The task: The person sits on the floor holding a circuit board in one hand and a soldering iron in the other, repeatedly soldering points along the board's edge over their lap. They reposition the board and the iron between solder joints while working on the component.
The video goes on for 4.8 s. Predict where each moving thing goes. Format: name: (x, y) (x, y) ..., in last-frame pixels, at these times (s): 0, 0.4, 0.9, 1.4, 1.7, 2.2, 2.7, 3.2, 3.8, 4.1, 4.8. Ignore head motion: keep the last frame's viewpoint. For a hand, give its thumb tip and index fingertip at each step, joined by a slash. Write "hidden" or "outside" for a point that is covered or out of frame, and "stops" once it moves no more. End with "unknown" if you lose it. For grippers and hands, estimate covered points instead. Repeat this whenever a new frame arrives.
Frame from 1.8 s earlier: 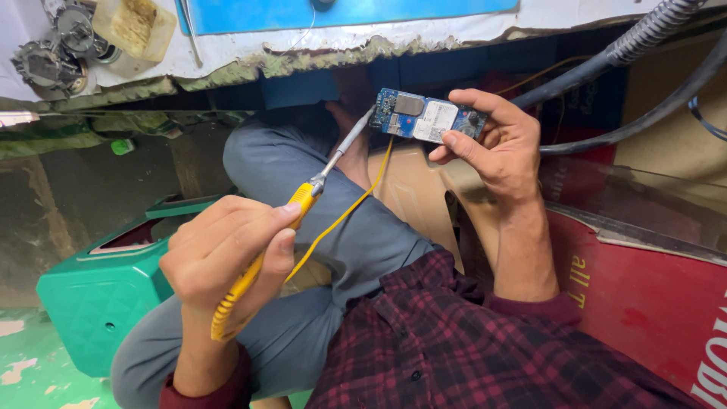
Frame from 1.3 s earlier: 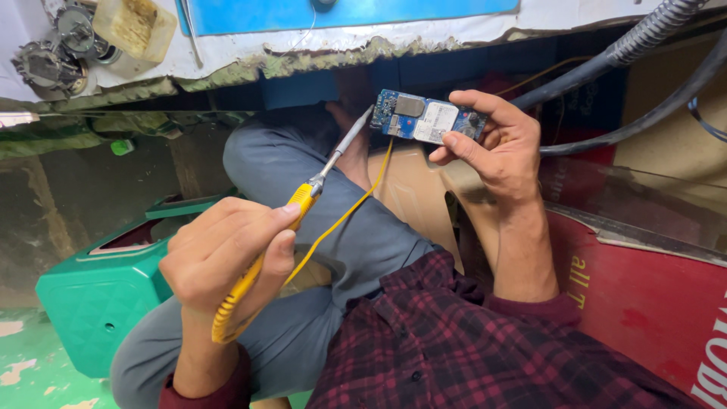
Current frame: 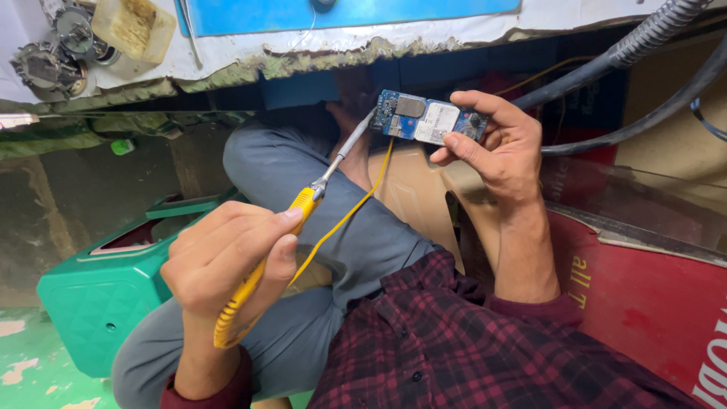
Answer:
yellow soldering iron: (302, 204) (305, 204) (303, 203) (306, 205) (307, 206) (241, 185) (196, 157) (206, 166) (200, 161) (202, 161) (180, 162)
left hand: (291, 228)/(289, 211) (293, 225)/(291, 209) (290, 229)/(290, 210) (295, 229)/(295, 213) (293, 227)/(293, 211) (226, 208)/(223, 192) (167, 173)/(176, 159) (173, 178)/(183, 163) (161, 171)/(174, 157) (163, 172)/(177, 161) (133, 178)/(152, 162)

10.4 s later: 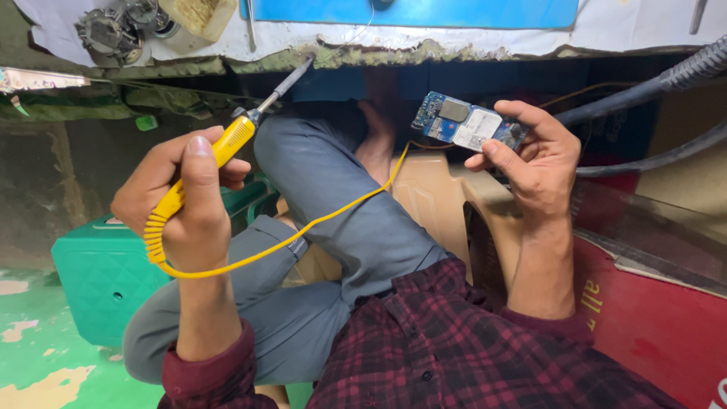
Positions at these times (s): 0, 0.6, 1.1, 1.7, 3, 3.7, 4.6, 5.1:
yellow soldering iron: (235, 135) (237, 137) (215, 129) (312, 194) (343, 208) (346, 206) stops
left hand: (195, 139)/(215, 136) (196, 145)/(217, 143) (171, 126)/(197, 130) (279, 213)/(283, 202) (326, 225)/(325, 206) (326, 223)/(326, 203) (327, 230)/(325, 208) (333, 228)/(332, 208)

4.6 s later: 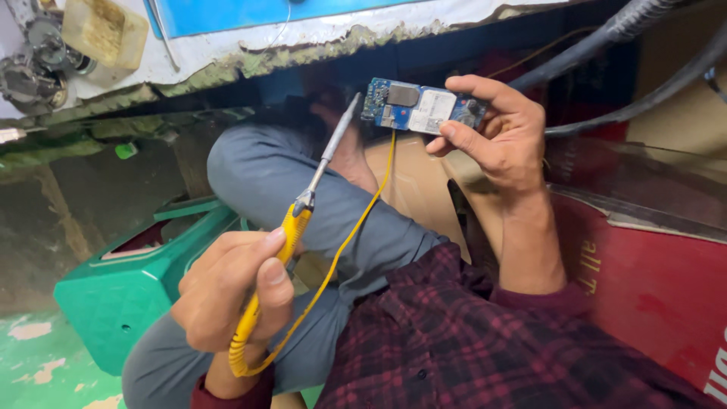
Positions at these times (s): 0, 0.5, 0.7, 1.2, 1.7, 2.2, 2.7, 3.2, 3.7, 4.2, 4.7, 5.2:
yellow soldering iron: (294, 224) (300, 221) (305, 221) (304, 220) (301, 221) (305, 220) (306, 222) stops
left hand: (277, 248)/(272, 225) (285, 244)/(281, 223) (289, 242)/(285, 226) (286, 243)/(284, 224) (285, 245)/(281, 224) (287, 245)/(285, 225) (289, 245)/(287, 225) (289, 245)/(288, 225) (289, 245)/(288, 228) stops

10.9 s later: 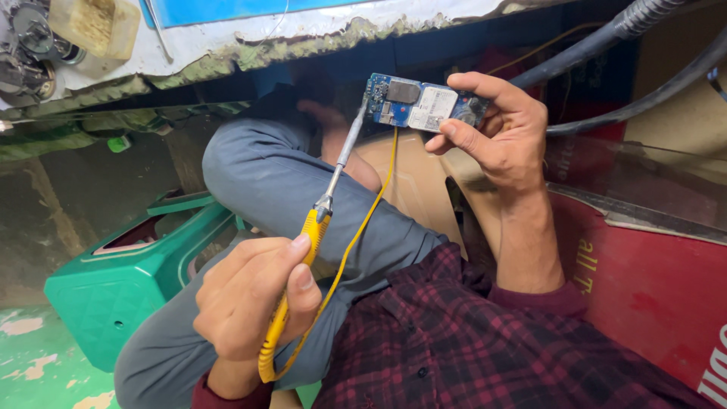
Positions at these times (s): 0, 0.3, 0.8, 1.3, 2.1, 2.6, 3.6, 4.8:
left hand: (300, 253)/(295, 240) (310, 260)/(308, 244) (311, 260)/(312, 243) (307, 264)/(306, 245) stops

